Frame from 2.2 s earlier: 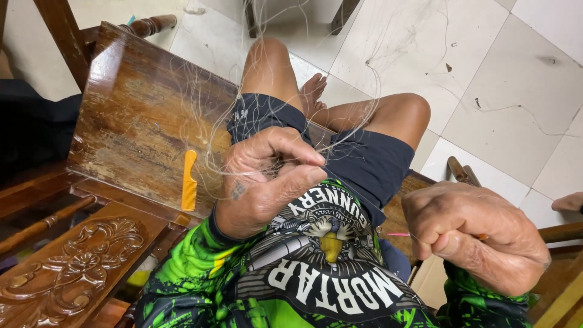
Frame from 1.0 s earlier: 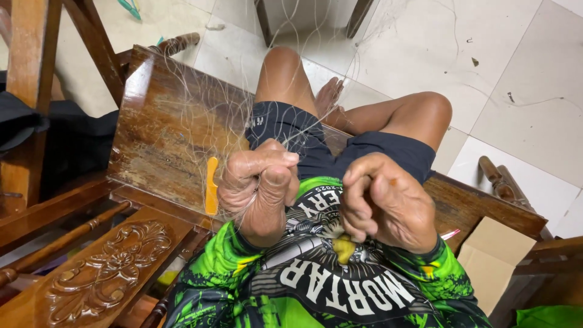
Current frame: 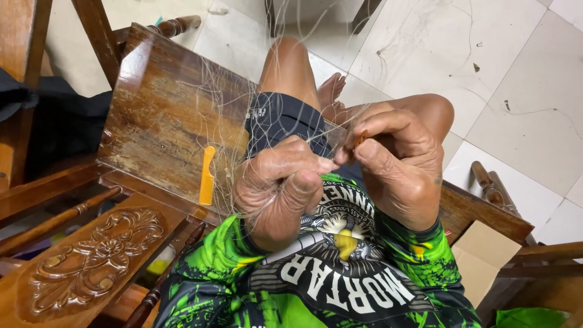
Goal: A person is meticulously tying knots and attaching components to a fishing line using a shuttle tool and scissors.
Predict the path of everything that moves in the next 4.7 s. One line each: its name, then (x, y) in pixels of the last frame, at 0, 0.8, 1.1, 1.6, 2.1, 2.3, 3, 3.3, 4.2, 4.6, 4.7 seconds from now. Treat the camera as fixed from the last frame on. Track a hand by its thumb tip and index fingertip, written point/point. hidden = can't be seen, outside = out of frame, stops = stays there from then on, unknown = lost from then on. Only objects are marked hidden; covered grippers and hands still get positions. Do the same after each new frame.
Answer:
orange netting shuttle: (361, 139) (349, 166) (344, 176) (346, 166) (350, 164) (349, 177) (357, 181) (569, 268) (470, 255) (493, 222) (498, 219)
left hand: (310, 179)/(323, 171) (314, 174)/(324, 171) (310, 171)/(328, 165) (314, 175)/(326, 171) (321, 178)/(337, 172) (321, 177)/(335, 173) (334, 171)/(341, 167) (330, 167)/(336, 169) (332, 180)/(339, 175) (329, 179)/(329, 183) (329, 179)/(325, 183)
right hand: (362, 145)/(360, 135) (339, 164)/(332, 161) (348, 176)/(355, 160) (352, 162)/(357, 157) (356, 160)/(362, 155) (356, 167)/(361, 164) (361, 200)/(361, 197) (547, 275)/(554, 259) (413, 216)/(405, 203) (442, 173)/(431, 169) (442, 163)/(437, 159)

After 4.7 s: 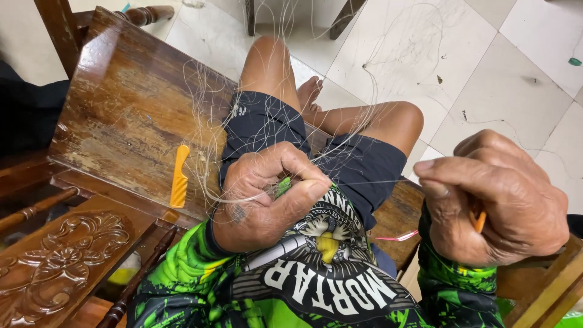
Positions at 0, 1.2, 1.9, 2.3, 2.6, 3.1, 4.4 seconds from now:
clear nylon fishing line netting: (258, 135) (254, 119) (259, 124) (247, 116) (250, 117) (264, 125) (261, 118)
orange netting shuttle: (480, 220) (454, 215) (373, 191) (377, 190) (391, 186) (389, 186) (386, 187)
left hand: (322, 181)/(317, 185) (288, 165)/(291, 166) (297, 171)/(298, 168) (274, 149)/(276, 150) (287, 154)/(291, 153) (314, 168)/(315, 177) (294, 166)/(298, 169)
right hand: (429, 167)/(425, 163) (417, 178)/(398, 167) (331, 184)/(322, 178) (337, 187)/(332, 185) (351, 182)/(346, 180) (356, 178)/(349, 179) (349, 178)/(345, 174)

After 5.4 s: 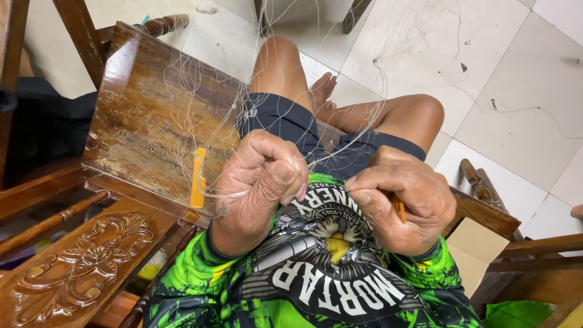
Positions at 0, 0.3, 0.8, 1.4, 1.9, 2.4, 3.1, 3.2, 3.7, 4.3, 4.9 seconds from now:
clear nylon fishing line netting: (253, 123) (260, 126) (265, 125) (266, 127) (264, 129) (261, 129) (256, 124) (255, 124) (268, 125) (269, 123) (273, 127)
orange netting shuttle: (399, 207) (374, 187) (381, 186) (395, 192) (392, 199) (395, 179) (415, 175) (423, 175) (442, 179) (438, 187) (412, 186)
left hand: (287, 167)/(291, 172) (296, 172)/(298, 176) (299, 167)/(303, 167) (311, 178)/(317, 177) (317, 174)/(321, 175) (307, 177)/(313, 172) (293, 170)/(301, 168) (294, 169)/(302, 176) (314, 176)/(321, 175) (306, 178)/(312, 178) (311, 185)/(312, 187)
right hand: (357, 188)/(352, 182) (331, 196)/(329, 152) (336, 175)/(331, 170) (354, 186)/(346, 182) (352, 188)/(347, 181) (358, 175)/(345, 147) (380, 177)/(367, 176) (389, 178)/(375, 179) (411, 187)/(392, 181) (398, 187)/(386, 173) (365, 188)/(352, 139)

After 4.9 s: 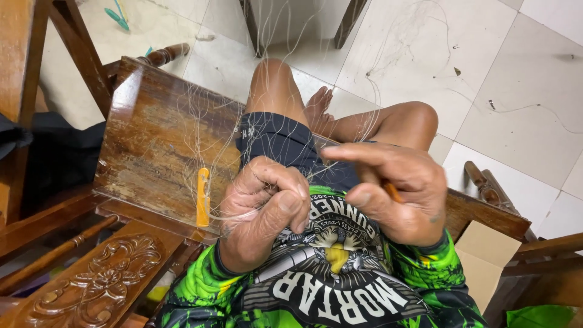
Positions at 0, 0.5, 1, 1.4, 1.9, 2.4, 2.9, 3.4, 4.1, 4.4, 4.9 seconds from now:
clear nylon fishing line netting: (257, 144) (259, 141) (268, 138) (258, 139) (261, 133) (265, 127) (267, 131) (272, 130) (270, 126) (268, 124) (275, 133)
orange netting shuttle: (391, 190) (403, 187) (421, 196) (432, 195) (426, 174) (427, 156) (423, 174) (391, 182) (384, 190) (380, 187) (372, 193)
left hand: (295, 196)/(298, 198) (292, 193)/(295, 196) (296, 188)/(299, 193) (304, 185)/(309, 186) (304, 177)/(309, 176) (302, 169)/(310, 169) (311, 182)/(318, 180) (306, 181)/(314, 179) (297, 172)/(300, 172) (300, 171)/(303, 175) (329, 186)/(338, 164)
right hand: (346, 195)/(333, 150) (353, 188)/(344, 190) (378, 205)/(371, 209) (398, 204)/(389, 208) (397, 182)/(389, 190) (409, 161)/(396, 172) (374, 187)/(399, 183) (346, 181)/(330, 172) (353, 201)/(337, 204) (346, 195)/(338, 200) (334, 200)/(330, 202)

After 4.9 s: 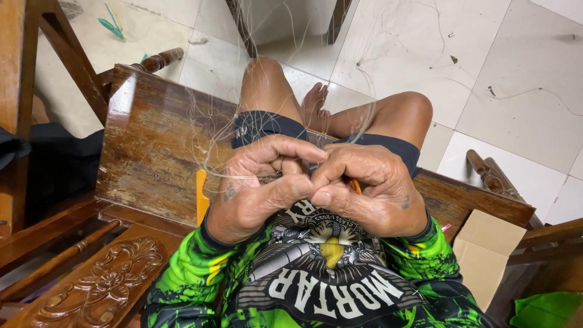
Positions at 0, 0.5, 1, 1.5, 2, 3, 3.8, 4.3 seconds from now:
clear nylon fishing line netting: (255, 129) (258, 121) (255, 121) (261, 124) (266, 121) (244, 137) (239, 137) (253, 135)
orange netting shuttle: (354, 185) (361, 175) (367, 176) (367, 173) (363, 165) (347, 161) (355, 175) (302, 178)
left hand: (311, 180)/(321, 157) (298, 164)/(300, 168) (283, 167)/(286, 167) (316, 165)/(320, 162) (302, 163)/(303, 167) (271, 180)/(278, 179) (258, 185)/(265, 182) (261, 186)/(269, 184)
right hand: (316, 193)/(314, 196) (324, 176)/(320, 184) (333, 180)/(328, 186) (331, 172)/(328, 181) (331, 167)/(327, 175) (320, 164)/(300, 165) (370, 149)/(351, 163) (303, 154)/(279, 147)

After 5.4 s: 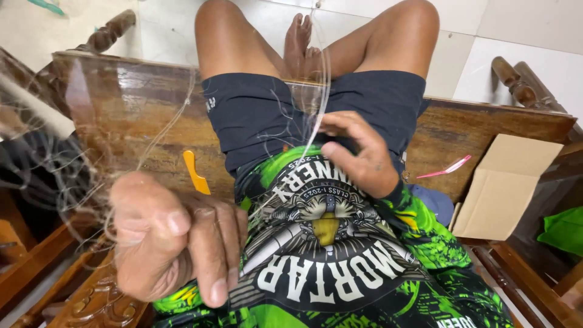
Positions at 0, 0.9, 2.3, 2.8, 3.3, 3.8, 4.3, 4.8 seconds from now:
clear nylon fishing line netting: (114, 159) (162, 152) (137, 150) (135, 152) (135, 164) (148, 164) (152, 160) (144, 167)
metal scissors: hidden hidden (395, 139) (413, 128) (287, 249) (298, 235) (293, 237) (291, 236)
left hand: (180, 227)/(191, 234) (192, 202)/(201, 206) (184, 202)/(194, 198) (177, 204)/(201, 183) (179, 215)/(203, 188) (190, 213)/(203, 190) (202, 210)/(215, 187) (215, 212)/(233, 183)
right hand: (324, 146)/(322, 120) (391, 167)/(404, 164) (392, 158)/(394, 157) (398, 156)/(393, 153) (331, 290)/(301, 276) (355, 273)/(336, 267) (343, 275)/(323, 268) (329, 289)/(307, 269)

